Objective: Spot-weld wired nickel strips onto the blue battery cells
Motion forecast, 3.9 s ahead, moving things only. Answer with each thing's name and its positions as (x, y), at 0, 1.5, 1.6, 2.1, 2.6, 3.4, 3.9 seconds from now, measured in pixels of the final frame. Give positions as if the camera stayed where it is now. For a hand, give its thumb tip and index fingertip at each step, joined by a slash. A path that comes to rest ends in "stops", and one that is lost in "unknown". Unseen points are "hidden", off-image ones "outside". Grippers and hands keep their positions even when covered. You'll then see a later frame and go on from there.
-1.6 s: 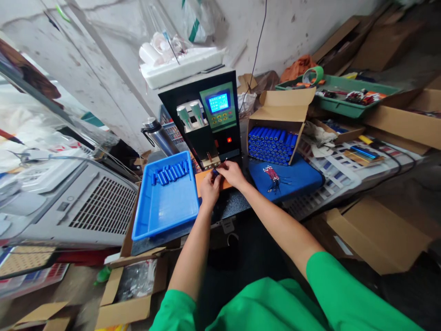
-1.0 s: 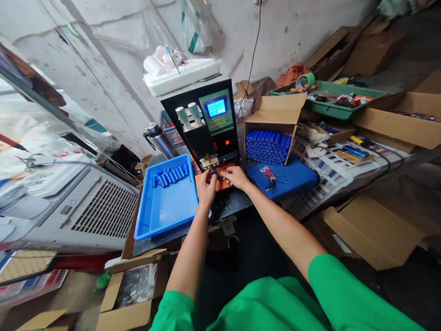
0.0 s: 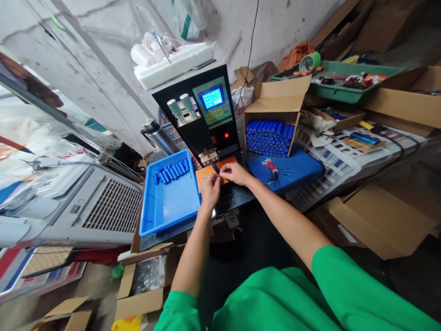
wired nickel strip: (220, 176) (222, 166) (220, 165) (215, 165) (215, 164) (216, 165) hidden
left hand: (219, 176)/(220, 178) (219, 170)/(220, 168) (219, 170)/(219, 168) (219, 170)/(219, 168) (218, 171)/(218, 168) (218, 170)/(219, 169) (221, 175)/(223, 167)
right hand: (220, 174)/(221, 175) (224, 163)/(225, 166) (223, 162)/(224, 165) (217, 162)/(218, 165) (217, 163)/(217, 165) (219, 167)/(220, 167) (222, 172)/(222, 170)

